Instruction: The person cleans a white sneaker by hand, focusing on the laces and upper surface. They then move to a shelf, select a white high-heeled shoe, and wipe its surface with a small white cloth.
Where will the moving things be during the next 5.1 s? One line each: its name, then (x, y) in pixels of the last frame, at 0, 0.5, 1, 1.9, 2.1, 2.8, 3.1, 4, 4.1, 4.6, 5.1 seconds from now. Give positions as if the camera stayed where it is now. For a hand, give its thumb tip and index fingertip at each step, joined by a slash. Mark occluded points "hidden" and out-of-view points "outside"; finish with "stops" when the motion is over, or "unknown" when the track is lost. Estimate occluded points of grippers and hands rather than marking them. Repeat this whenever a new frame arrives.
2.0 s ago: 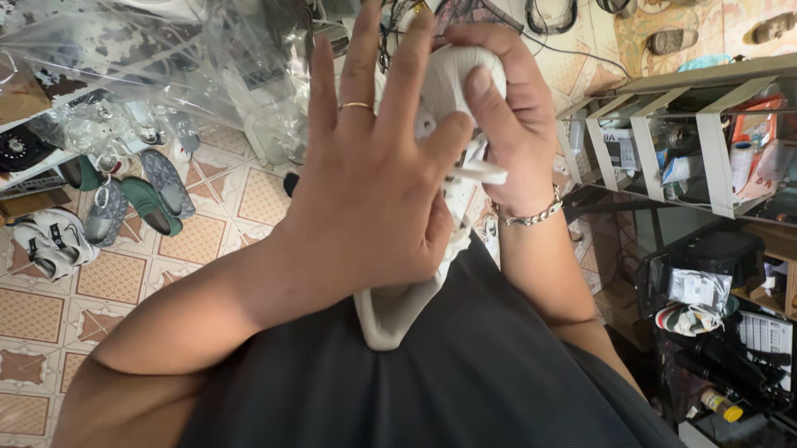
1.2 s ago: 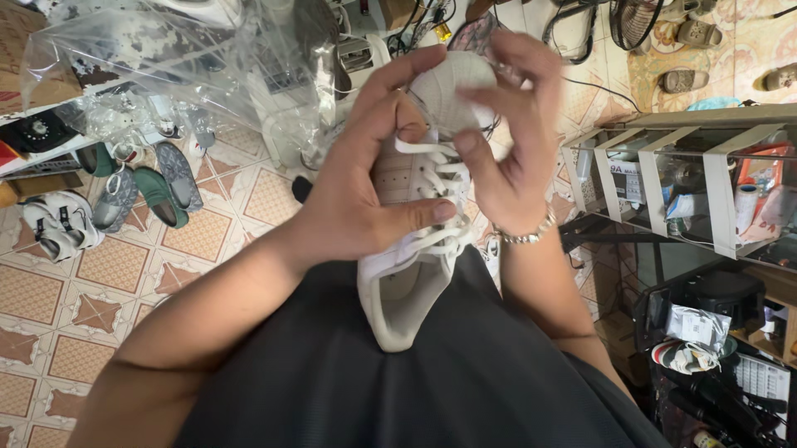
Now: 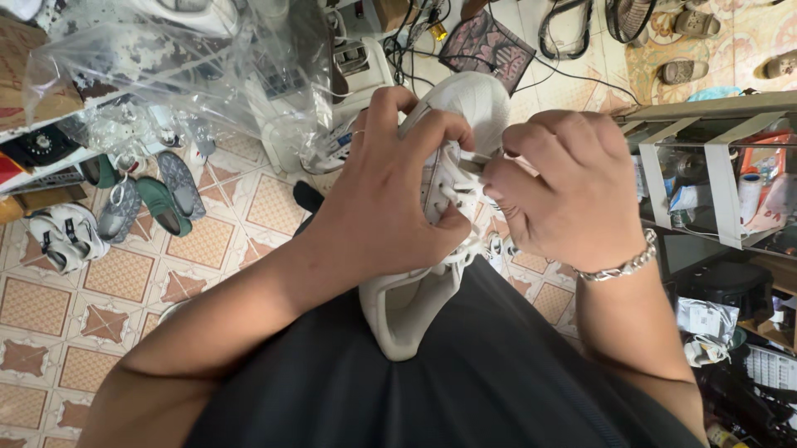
white lace-up sneaker: (436, 212) (450, 203) (449, 208) (452, 209) (447, 213) (444, 207) (445, 208) (446, 193) (444, 190) (453, 194) (446, 190)
left hand: (450, 212)/(463, 135) (459, 219)/(486, 126) (445, 222)/(480, 144) (442, 178)/(450, 170) (443, 177)/(446, 151) (421, 194)/(425, 203) (423, 217)/(431, 232) (453, 198)/(500, 98) (451, 196)/(504, 98) (445, 204)/(501, 120) (433, 206)/(512, 103)
right hand: (494, 184)/(493, 170) (514, 162)/(536, 180) (519, 189)/(513, 195) (561, 110)/(507, 68) (545, 116)/(497, 72) (519, 106)/(481, 67) (524, 108)/(484, 67) (507, 181)/(524, 181) (503, 183)/(516, 184) (491, 208)/(513, 210) (465, 203)/(469, 191)

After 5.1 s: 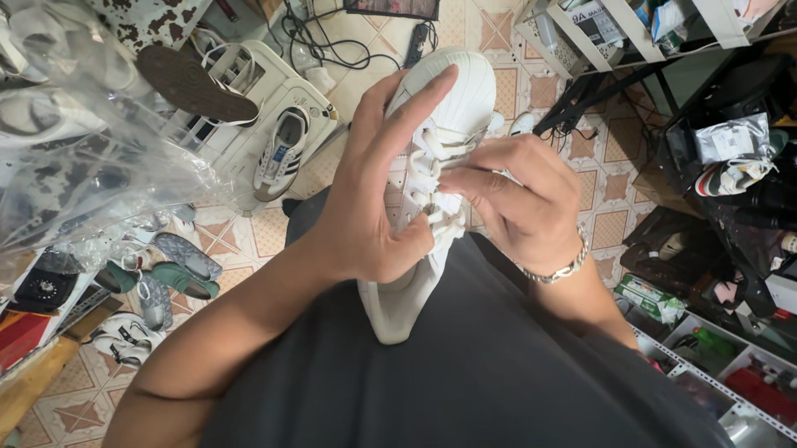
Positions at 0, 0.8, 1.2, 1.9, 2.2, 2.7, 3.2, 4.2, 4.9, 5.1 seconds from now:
white lace-up sneaker: (423, 193) (420, 194) (421, 189) (399, 187) (393, 196) (375, 197) (359, 183) (260, 221) (249, 244) (271, 227)
left hand: (418, 216)/(437, 84) (423, 215)/(429, 86) (414, 197)/(391, 98) (385, 183)/(377, 170) (361, 223)/(364, 207) (362, 210)/(338, 201) (350, 263)/(289, 136) (314, 227)/(200, 233) (315, 245)/(255, 290) (308, 277)/(278, 290)
right hand: (452, 188)/(447, 178) (477, 208)/(489, 214) (524, 82)/(522, 9) (455, 64)/(412, 27) (444, 65)/(409, 35) (427, 68)/(388, 29) (402, 187)/(404, 169) (299, 209)/(278, 212) (354, 230)/(214, 196) (343, 222)/(234, 189)

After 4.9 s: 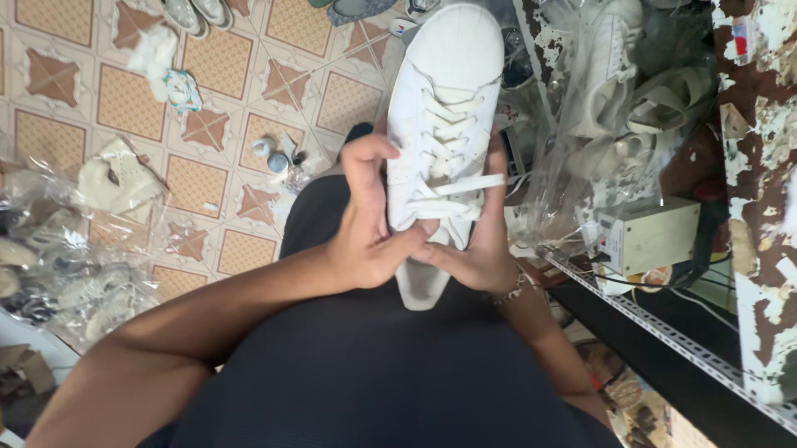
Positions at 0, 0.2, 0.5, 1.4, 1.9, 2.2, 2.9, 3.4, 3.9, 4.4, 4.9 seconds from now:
white lace-up sneaker: (442, 152) (435, 159) (427, 168) (424, 144) (417, 150) (430, 156) (418, 147) (416, 135) (452, 224) (514, 181) (384, 115)
left hand: (427, 218)/(401, 145) (402, 204)/(403, 177) (413, 211)/(415, 196) (417, 212)/(371, 74) (413, 200)/(370, 70) (421, 203)/(387, 74) (393, 194)/(374, 76) (406, 215)/(368, 83) (396, 249)/(451, 163) (424, 171)/(445, 163) (355, 132)/(387, 114)
right hand: (419, 243)/(490, 134) (424, 230)/(478, 140) (423, 231)/(468, 145) (424, 220)/(485, 132) (443, 221)/(453, 221) (411, 274)/(468, 284) (444, 290)/(451, 287) (382, 269)/(404, 223) (474, 242)/(488, 182) (480, 205)/(532, 170) (479, 129)/(486, 21)

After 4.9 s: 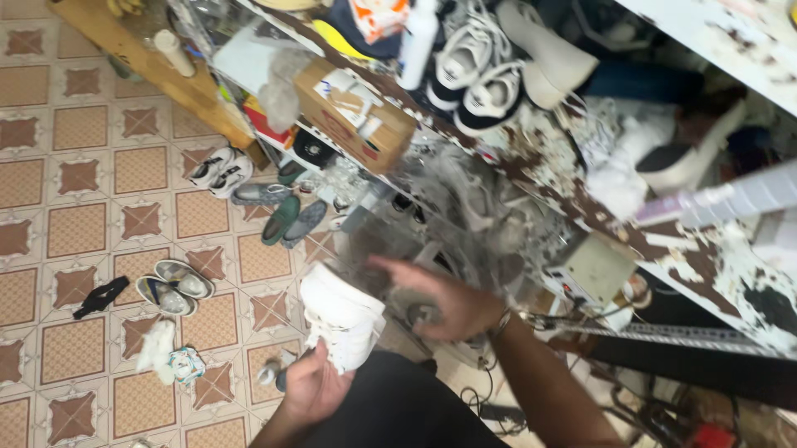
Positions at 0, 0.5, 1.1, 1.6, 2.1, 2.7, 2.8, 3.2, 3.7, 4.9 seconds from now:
white lace-up sneaker: (341, 319) (325, 317) (322, 308) (335, 319) (331, 297) (338, 305) (343, 299) (355, 305) (343, 302) (570, 427)
clear plastic bag: (467, 212) (467, 212) (467, 212) (467, 212) (467, 212) (467, 212) (467, 212) (467, 212) (467, 212) (486, 241)
small white cloth wipe: hidden hidden hidden hidden (441, 144) (370, 277) (364, 283) (401, 264) (550, 150) hidden
left hand: (323, 343)/(344, 315) (306, 337)/(322, 310) (307, 333)/(325, 310) (304, 325)/(320, 305) (288, 325)/(314, 296) (311, 342)/(336, 307) (316, 342)/(341, 308) (324, 347)/(350, 312) (310, 339)/(329, 308) (487, 310)/(492, 289)
right hand: (405, 325)/(380, 259) (425, 22)/(430, 15) (428, 30)/(433, 17) unknown

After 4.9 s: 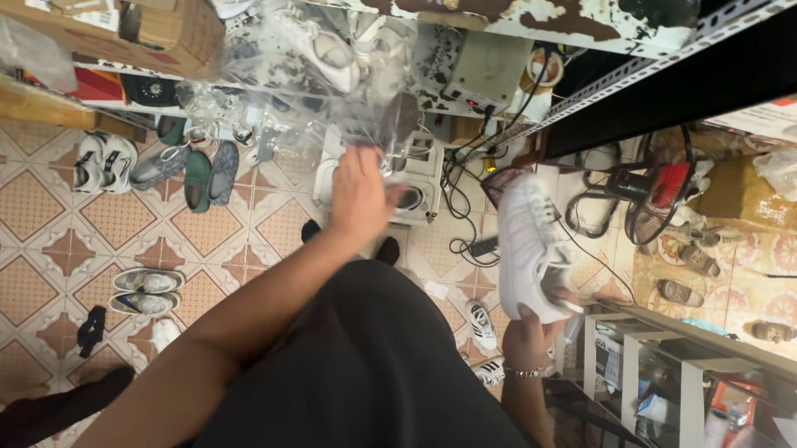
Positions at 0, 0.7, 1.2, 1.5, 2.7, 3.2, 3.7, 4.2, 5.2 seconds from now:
white lace-up sneaker: (533, 251) (367, 161) (343, 138) (311, 194) (530, 97) hidden hidden hidden hidden
clear plastic bag: (349, 106) (284, 74) (374, 162) (339, 224) (510, 108) (473, 418) hidden hidden hidden
left hand: (393, 181)/(382, 157) (308, 150)/(308, 90) (396, 255)/(462, 215) (340, 316)/(400, 256) (250, 254)/(288, 236) (375, 220)/(390, 220) (380, 184)/(386, 182) (454, 121)/(466, 99) outside
right hand: (522, 308)/(556, 288) (392, 206)/(413, 184) (342, 173)/(340, 148) (303, 233)/(311, 202) (506, 130)/(552, 114) (425, 331)/(442, 331) (427, 373)/(437, 378) (428, 312)/(434, 312) (447, 39)/(464, 20)

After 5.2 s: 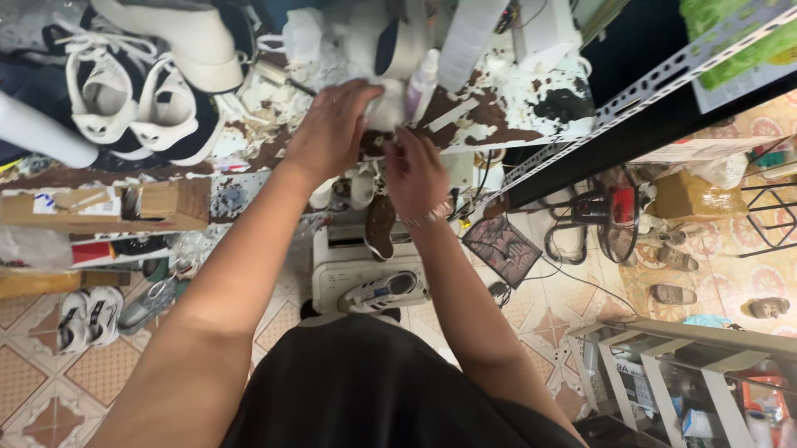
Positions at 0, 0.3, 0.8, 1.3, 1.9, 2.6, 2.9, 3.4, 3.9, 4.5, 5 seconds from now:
small white cotton wad: hidden hidden (382, 124) (385, 118) (373, 164) (456, 225) (481, 243) (512, 246) (555, 252) (567, 236) (569, 237)
large white plastic bottle with colorful label: (471, 40) (471, 40) (471, 40) (471, 40) (471, 40) (471, 40) (471, 40) outside (522, 172) (517, 122) (512, 137)
left hand: (366, 114)/(384, 82) (359, 120)/(384, 99) (361, 112)/(382, 95) (368, 107)/(387, 93) (369, 102)/(383, 82) (394, 108)/(386, 60) (482, 101)/(461, 46) outside (538, 194)/(551, 166) (560, 184)/(562, 191) (537, 189)/(561, 178)
right hand: (389, 147)/(399, 131) (379, 130)/(381, 127) (379, 148)/(382, 146) (386, 130)/(394, 122) (394, 172)/(396, 172) (506, 75)/(513, 72) (477, 239)/(475, 240) (447, 328)/(446, 333) (542, 256)/(565, 247) (556, 239)/(594, 226) (559, 245)/(595, 229)

